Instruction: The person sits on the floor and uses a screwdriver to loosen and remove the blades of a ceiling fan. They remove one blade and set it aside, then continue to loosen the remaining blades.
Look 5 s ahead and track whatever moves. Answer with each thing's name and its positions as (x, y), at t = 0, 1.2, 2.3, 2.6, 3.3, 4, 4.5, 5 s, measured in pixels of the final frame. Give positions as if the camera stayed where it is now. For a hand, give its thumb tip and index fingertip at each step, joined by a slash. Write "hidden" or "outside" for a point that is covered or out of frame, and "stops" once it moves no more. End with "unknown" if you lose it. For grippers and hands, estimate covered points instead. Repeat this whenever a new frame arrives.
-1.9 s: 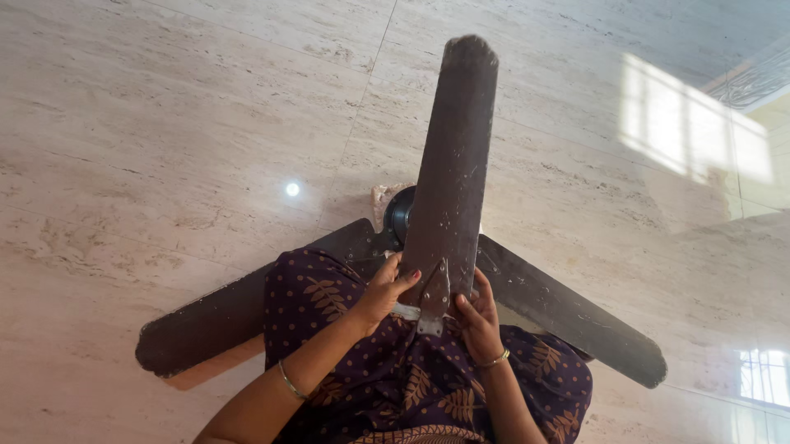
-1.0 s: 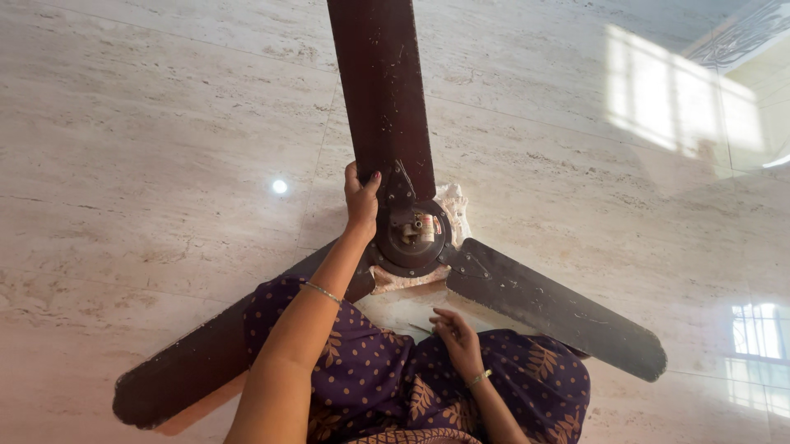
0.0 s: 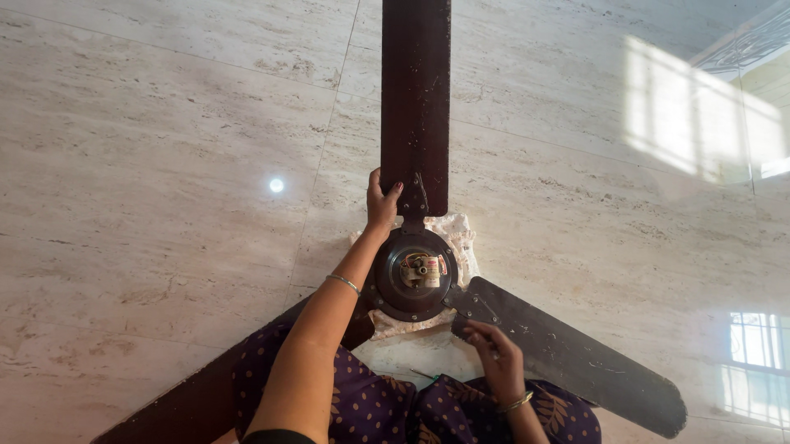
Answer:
dark brown fan blade: (415, 99) (401, 106) stops
left hand: (402, 183)/(391, 168) (395, 187)/(376, 172) stops
right hand: (474, 337)/(472, 322) (466, 236)/(465, 229) (423, 228)/(421, 226) (422, 230)/(421, 228) (424, 229)/(420, 230) (414, 228)/(427, 231) (413, 225)/(427, 227) (421, 229)/(424, 228)

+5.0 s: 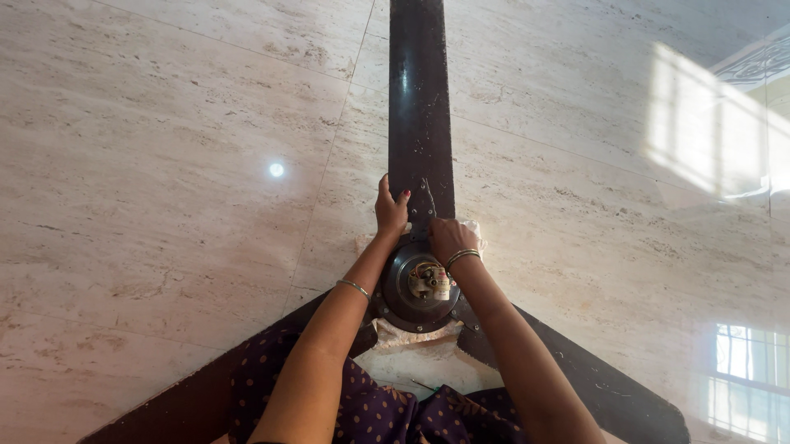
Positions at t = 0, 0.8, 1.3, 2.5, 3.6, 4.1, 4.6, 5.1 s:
right hand: (431, 234)/(434, 233) (431, 228)/(441, 231) (427, 232)/(438, 234) (483, 239)/(488, 250) (421, 234)/(417, 234) stops

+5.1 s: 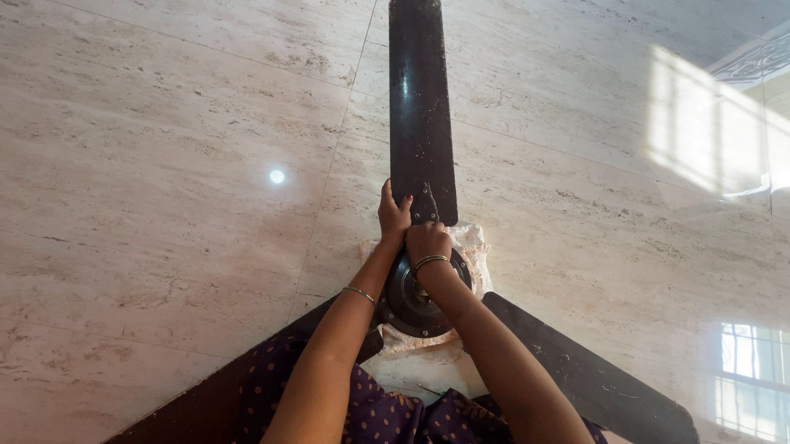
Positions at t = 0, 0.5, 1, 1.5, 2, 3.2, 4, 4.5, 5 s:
dark brown fan blade: (421, 113) (421, 116) (419, 117) (418, 116) (420, 116) (418, 118) (430, 112) (417, 120) (412, 136)

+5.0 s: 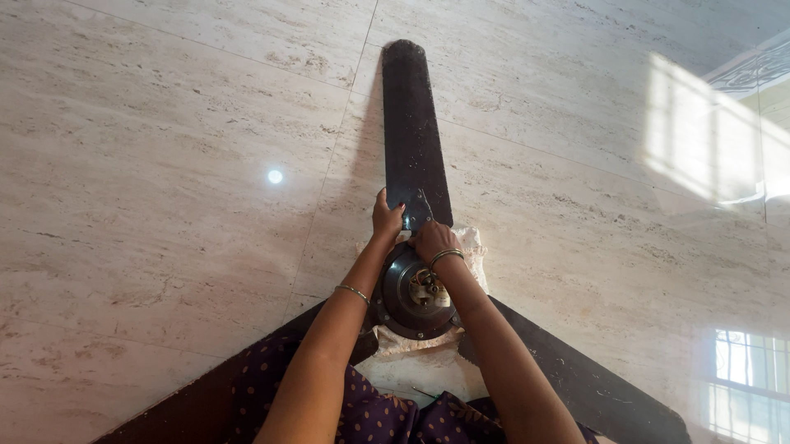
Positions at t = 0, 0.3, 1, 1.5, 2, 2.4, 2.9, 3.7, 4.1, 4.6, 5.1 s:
green-handled screwdriver: (430, 395) (430, 395) (438, 391) (493, 367) (463, 243) (454, 241) (444, 242) (438, 243) (438, 244) (437, 241) (432, 236)
left hand: (402, 205)/(384, 188) (402, 205)/(384, 184) (368, 300)/(368, 279) (387, 302)/(382, 281) (393, 296)/(389, 279) (398, 298)/(391, 280) stops
right hand: (411, 241)/(421, 245) (417, 231)/(432, 238) (435, 384)/(441, 372) (465, 331)/(466, 316) (466, 245)/(458, 235) (463, 238)/(450, 236) (451, 233)/(445, 229) (447, 232)/(442, 227) (449, 233)/(442, 225) (442, 229)/(441, 219) (430, 236)/(442, 224)

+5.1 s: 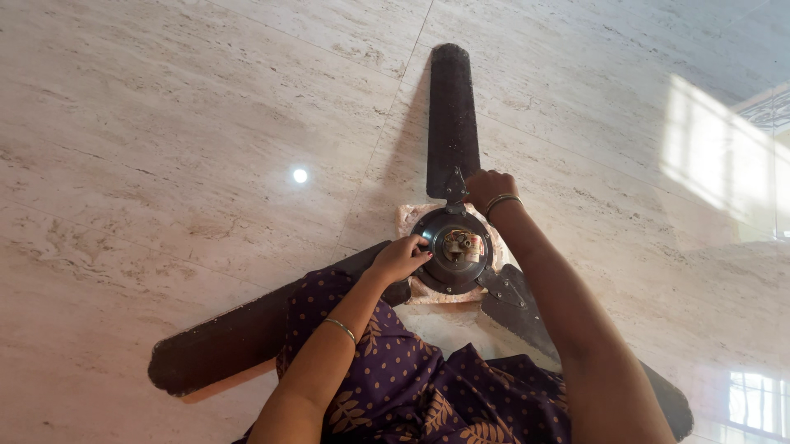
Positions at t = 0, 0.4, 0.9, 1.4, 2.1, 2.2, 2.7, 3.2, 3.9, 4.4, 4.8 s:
right hand: (463, 202)/(474, 193) (466, 205)/(465, 195) (469, 195)/(462, 195) (464, 196)/(459, 191) (466, 204)/(463, 190) (466, 205)/(465, 199) (468, 205)/(469, 203) (466, 202)/(467, 200) (466, 210)/(468, 210) (456, 207)/(459, 207) (454, 207)/(458, 209)

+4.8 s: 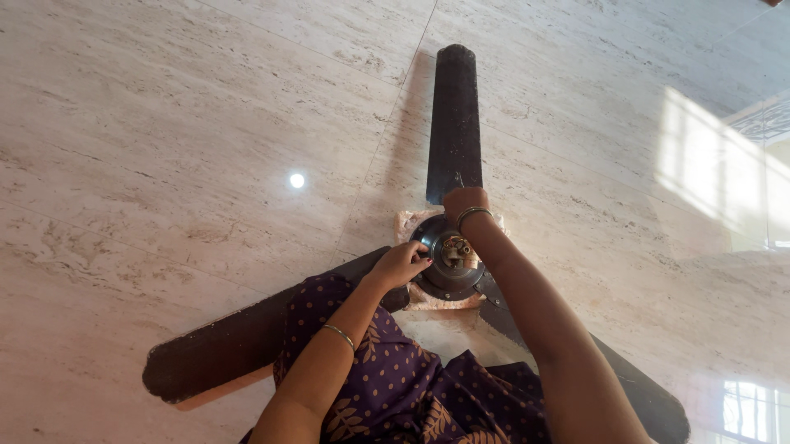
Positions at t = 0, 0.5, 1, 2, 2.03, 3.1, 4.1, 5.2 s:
right hand: (453, 208)/(457, 210) (455, 204)/(458, 206) (455, 207)/(456, 208) (459, 208)/(458, 204) (460, 211)/(461, 206) (479, 208)/(476, 209) (471, 207)/(472, 205) (471, 215)/(471, 209)

